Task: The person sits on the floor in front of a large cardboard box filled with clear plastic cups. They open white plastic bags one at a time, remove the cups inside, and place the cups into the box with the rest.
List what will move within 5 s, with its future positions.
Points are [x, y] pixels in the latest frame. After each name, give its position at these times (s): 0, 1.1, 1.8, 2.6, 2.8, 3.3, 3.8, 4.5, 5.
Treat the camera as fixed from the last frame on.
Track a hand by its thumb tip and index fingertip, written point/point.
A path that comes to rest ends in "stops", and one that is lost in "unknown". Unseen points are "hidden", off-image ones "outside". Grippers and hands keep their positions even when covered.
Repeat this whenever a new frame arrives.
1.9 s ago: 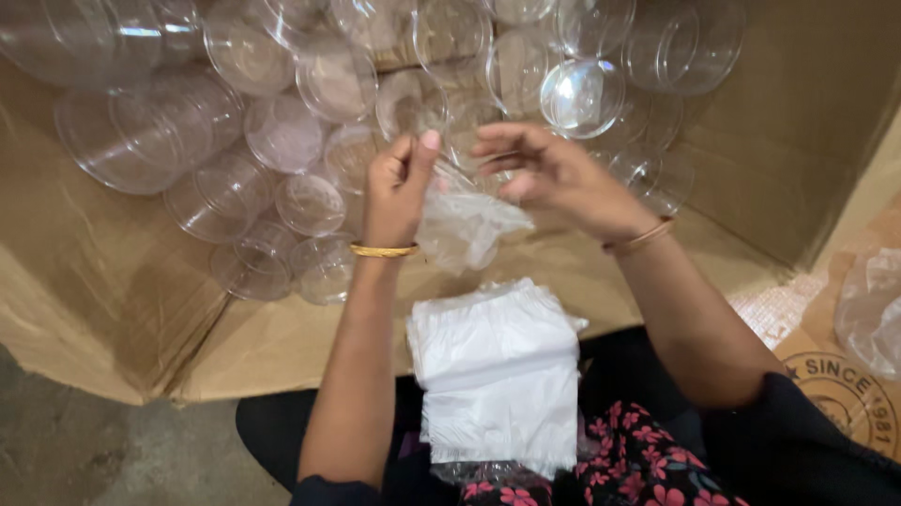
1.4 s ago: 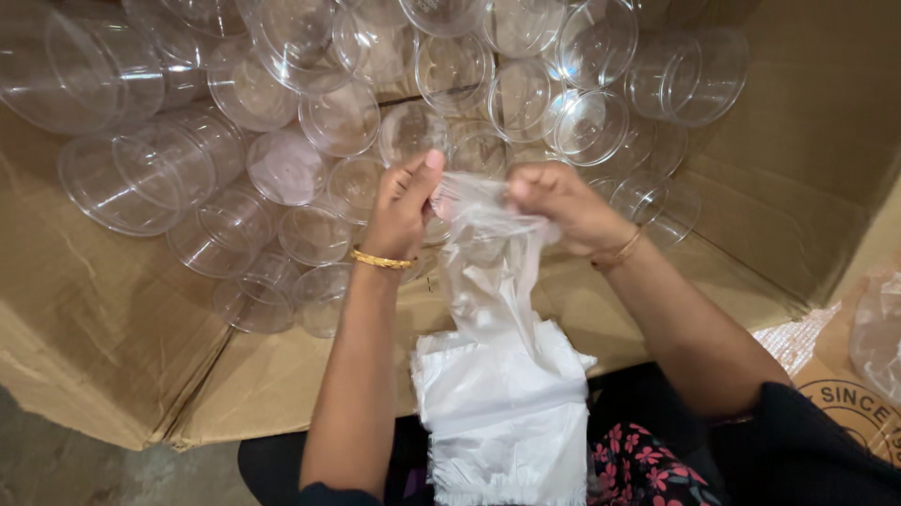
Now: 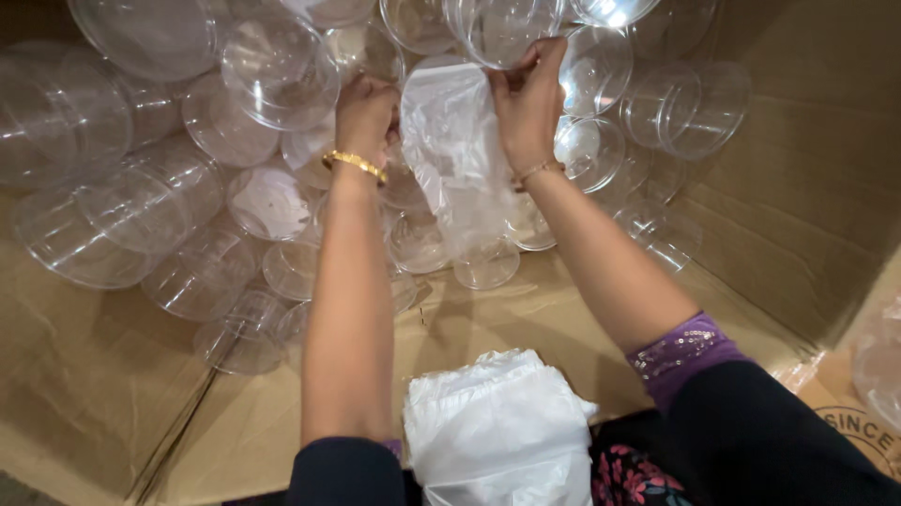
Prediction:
stack of white plastic bags: [500, 436] [500, 436] [500, 436] outside outside outside outside stops
thin translucent plastic bag: [458, 155] outside outside hidden hidden hidden hidden hidden hidden
thin translucent plastic bag: hidden hidden hidden hidden hidden outside outside outside [452, 491]
clear plastic cup: [503, 21] outside outside hidden hidden hidden hidden hidden hidden
left hand: [399, 91]/[394, 91] [519, 503]/[510, 503] outside outside outside outside [470, 437]/[524, 429] [402, 462]/[421, 413] [413, 381]/[406, 386]
right hand: [493, 69]/[530, 54] [677, 489]/[675, 465] outside outside outside [583, 479]/[577, 470] outside [468, 419]/[474, 416] [475, 384]/[469, 369]

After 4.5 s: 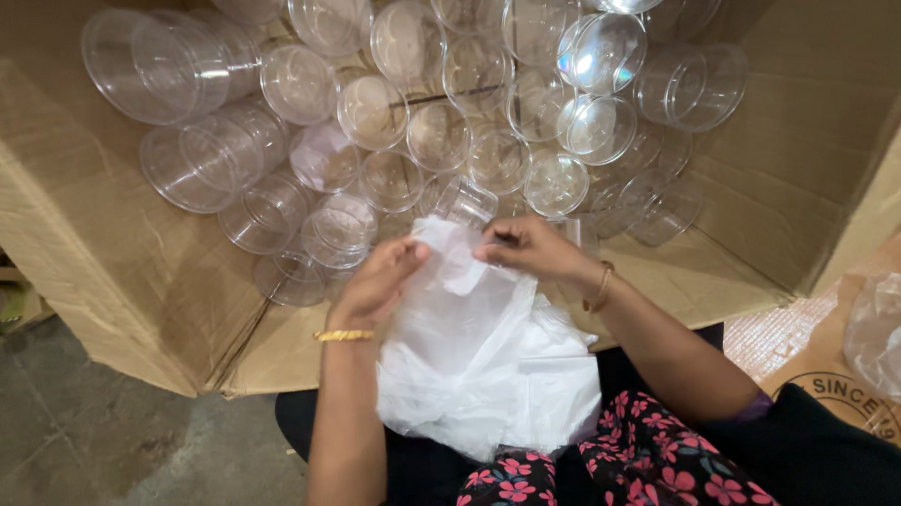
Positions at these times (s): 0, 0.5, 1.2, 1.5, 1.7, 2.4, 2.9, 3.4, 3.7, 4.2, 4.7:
thin translucent plastic bag: [450, 316] [465, 311] [458, 288] [470, 252] [485, 218] [555, 289] outside hidden hidden hidden hidden
thin translucent plastic bag: hidden hidden hidden hidden hidden hidden [588, 314] [589, 308] [571, 312] [580, 308] [581, 236]
clear plastic cup: [459, 207] [459, 207] [459, 207] [459, 207] [480, 186] [559, 279] outside hidden hidden hidden hidden
left hand: [436, 257]/[448, 238] [442, 231]/[436, 239] [423, 236]/[416, 245] [434, 211]/[431, 211] [434, 174]/[433, 180] [520, 192]/[516, 197] [545, 208]/[565, 213] [560, 226]/[560, 212] [547, 226]/[550, 232] [545, 244]/[532, 249] [537, 187]/[541, 182]
right hand: [479, 257]/[483, 261] [485, 236]/[482, 231] [501, 193]/[494, 194] [487, 175]/[465, 162] [494, 138]/[494, 130] [586, 251]/[567, 261] [871, 408]/[885, 410] [587, 237]/[581, 232] [584, 230]/[577, 241] [646, 232]/[638, 239] [623, 179]/[619, 174]

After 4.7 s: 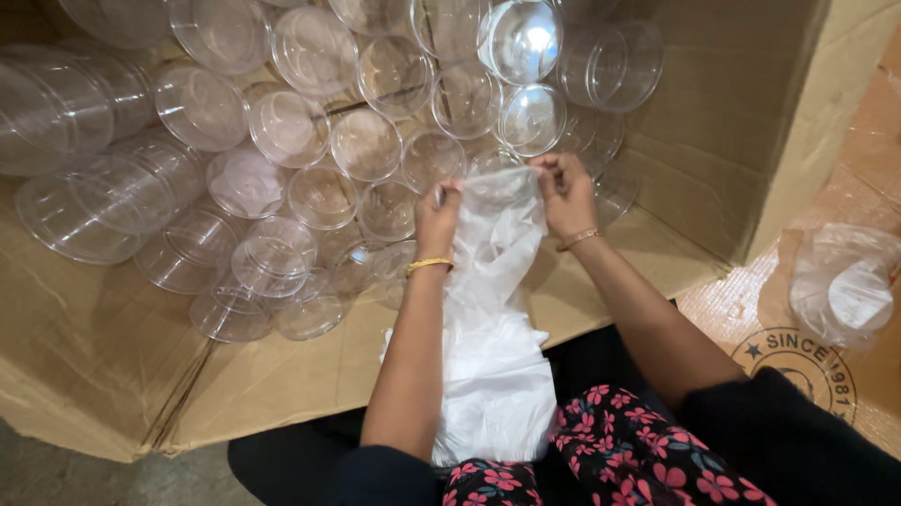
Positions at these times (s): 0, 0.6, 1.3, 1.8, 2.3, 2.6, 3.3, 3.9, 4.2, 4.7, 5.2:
thin translucent plastic bag: [496, 239] [460, 208] [867, 422] outside hidden hidden hidden hidden hidden hidden hidden
thin translucent plastic bag: hidden hidden [532, 357] [619, 438] [581, 408] [598, 396] [609, 267] [608, 243] [620, 448] outside outside
thin translucent plastic bag: hidden hidden hidden hidden hidden hidden hidden hidden hidden [582, 401] [570, 465]
clear plastic cup: [496, 183] [467, 185] [863, 415] outside hidden hidden hidden hidden hidden hidden hidden
clear plastic cup: hidden hidden [594, 222] [594, 222] [594, 222] [594, 222] [594, 222] [591, 259] [612, 420] outside outside
left hand: [461, 187]/[465, 181] [430, 158]/[422, 164] [522, 224]/[542, 227] [622, 286]/[639, 266] [560, 256]/[568, 263] [556, 261]/[565, 283] [560, 200]/[555, 188] [526, 240]/[523, 242] [579, 251]/[565, 249] [623, 334]/[631, 332] [579, 322]/[586, 326]
right hand: [540, 170]/[535, 165] [487, 133]/[484, 136] [849, 361]/[849, 357] [642, 333]/[643, 273] [596, 291]/[581, 268] [636, 295]/[626, 312] [649, 198]/[643, 185] [606, 256]/[610, 254] [602, 306]/[562, 309] outside/[876, 505] [602, 354]/[591, 337]

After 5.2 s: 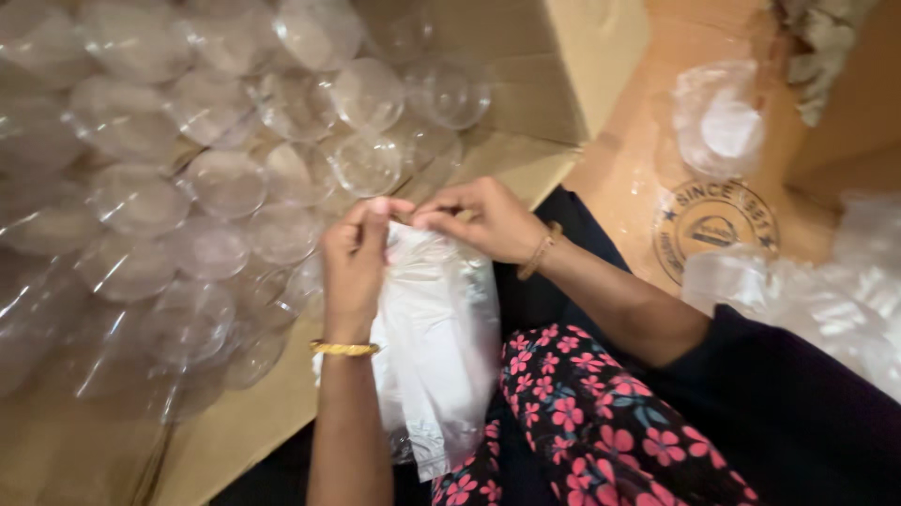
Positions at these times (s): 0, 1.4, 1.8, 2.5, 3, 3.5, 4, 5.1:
stack of white plastic bags: [408, 372] [408, 372] [408, 372] [408, 372] [408, 372] [408, 372] [413, 349] [405, 335]
thin translucent plastic bag: [439, 330] [389, 211] [450, 173] [436, 174] [442, 167] [576, 227] hidden hidden
clear plastic cup: hidden [394, 111] [394, 111] [439, 175] [428, 164] [587, 224] hidden hidden
left hand: [382, 202]/[408, 208] [321, 152]/[338, 179] [384, 148]/[381, 171] [403, 161]/[413, 166] [371, 156]/[375, 158] [366, 268]/[361, 265] [349, 347]/[345, 343] [310, 301]/[337, 319]
right hand: [426, 224]/[419, 216] [390, 192]/[382, 189] [513, 61]/[497, 78] [449, 134]/[450, 143] [432, 130]/[423, 122] [601, 167]/[597, 177] [534, 336]/[510, 337] [379, 113]/[378, 105]

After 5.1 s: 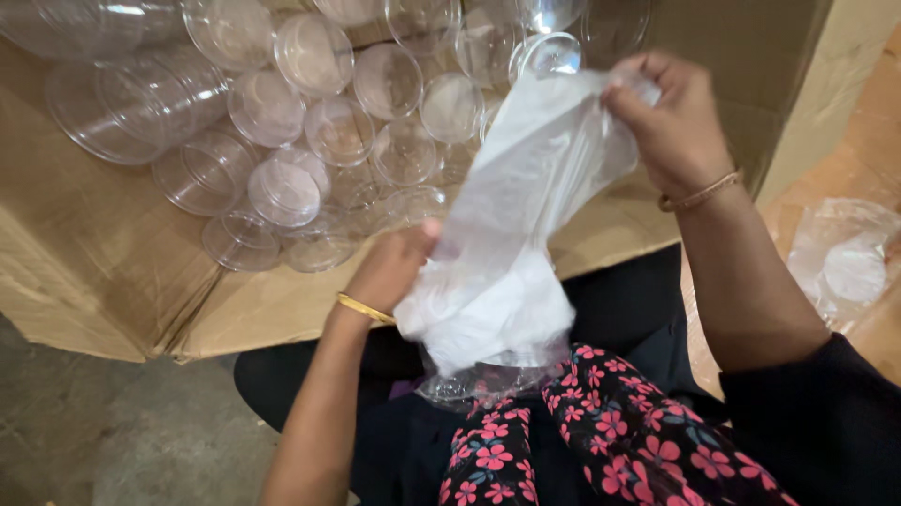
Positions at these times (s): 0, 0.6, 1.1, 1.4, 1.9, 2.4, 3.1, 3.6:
stack of white plastic bags: [486, 309] [487, 292] [481, 279] [490, 284] [477, 294] [480, 304] stops
thin translucent plastic bag: [535, 162] [516, 150] [520, 226] [584, 128] [610, 81] [640, 28] [495, 145] [477, 139]
thin translucent plastic bag: hidden hidden hidden hidden hidden hidden [441, 200] [412, 193]
left hand: [441, 232]/[441, 262] [461, 239]/[468, 232] [453, 252]/[465, 214] [496, 302]/[487, 242] [482, 322]/[500, 269] [460, 345]/[476, 269] [450, 147]/[452, 134] [382, 133]/[406, 128]
right hand: [610, 95]/[613, 87] [570, 129]/[566, 96] [537, 214]/[543, 191] [623, 101]/[623, 82] unknown

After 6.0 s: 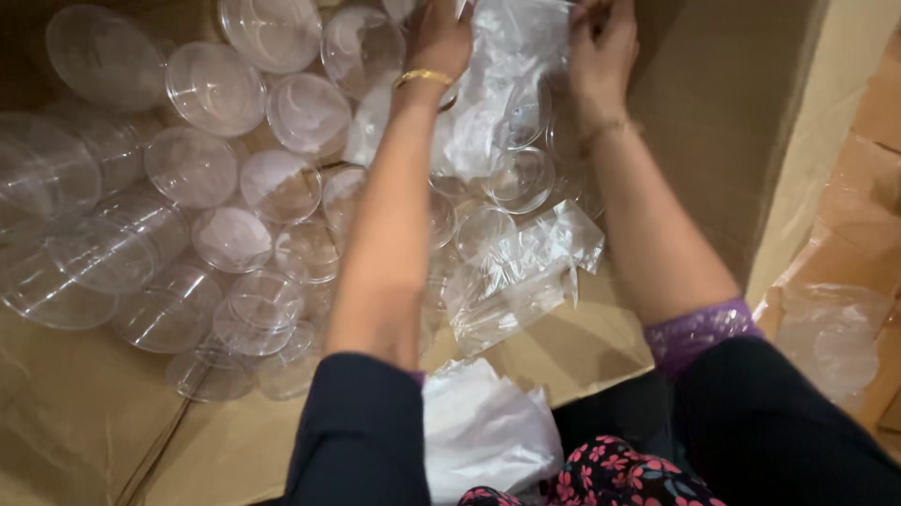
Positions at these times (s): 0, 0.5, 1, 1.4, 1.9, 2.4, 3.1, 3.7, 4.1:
thin translucent plastic bag: [507, 77] [430, 145] [452, 117] [576, 360] [760, 425] [760, 425] [760, 425] hidden hidden
thin translucent plastic bag: [377, 126] [389, 207] [420, 233] [459, 291] [512, 380] [539, 346] [486, 338] [453, 132] hidden
clear plastic cup: hidden [443, 71] [456, 121] [580, 373] [760, 425] [760, 425] [760, 425] hidden hidden
left hand: [474, 0]/outside [402, 84]/[409, 66] [406, 108]/[396, 94] [474, 188]/[481, 185] [532, 305]/[547, 260] [484, 316]/[492, 262] [414, 285]/[413, 299] [361, 64]/[341, 42] unknown
right hand: [582, 8]/[585, 5] [492, 83]/[490, 80] [473, 115]/[469, 83] [607, 310]/[588, 314] [711, 372]/[720, 362] [564, 308]/[573, 272] [520, 282]/[550, 307] [503, 41]/[501, 52] unknown

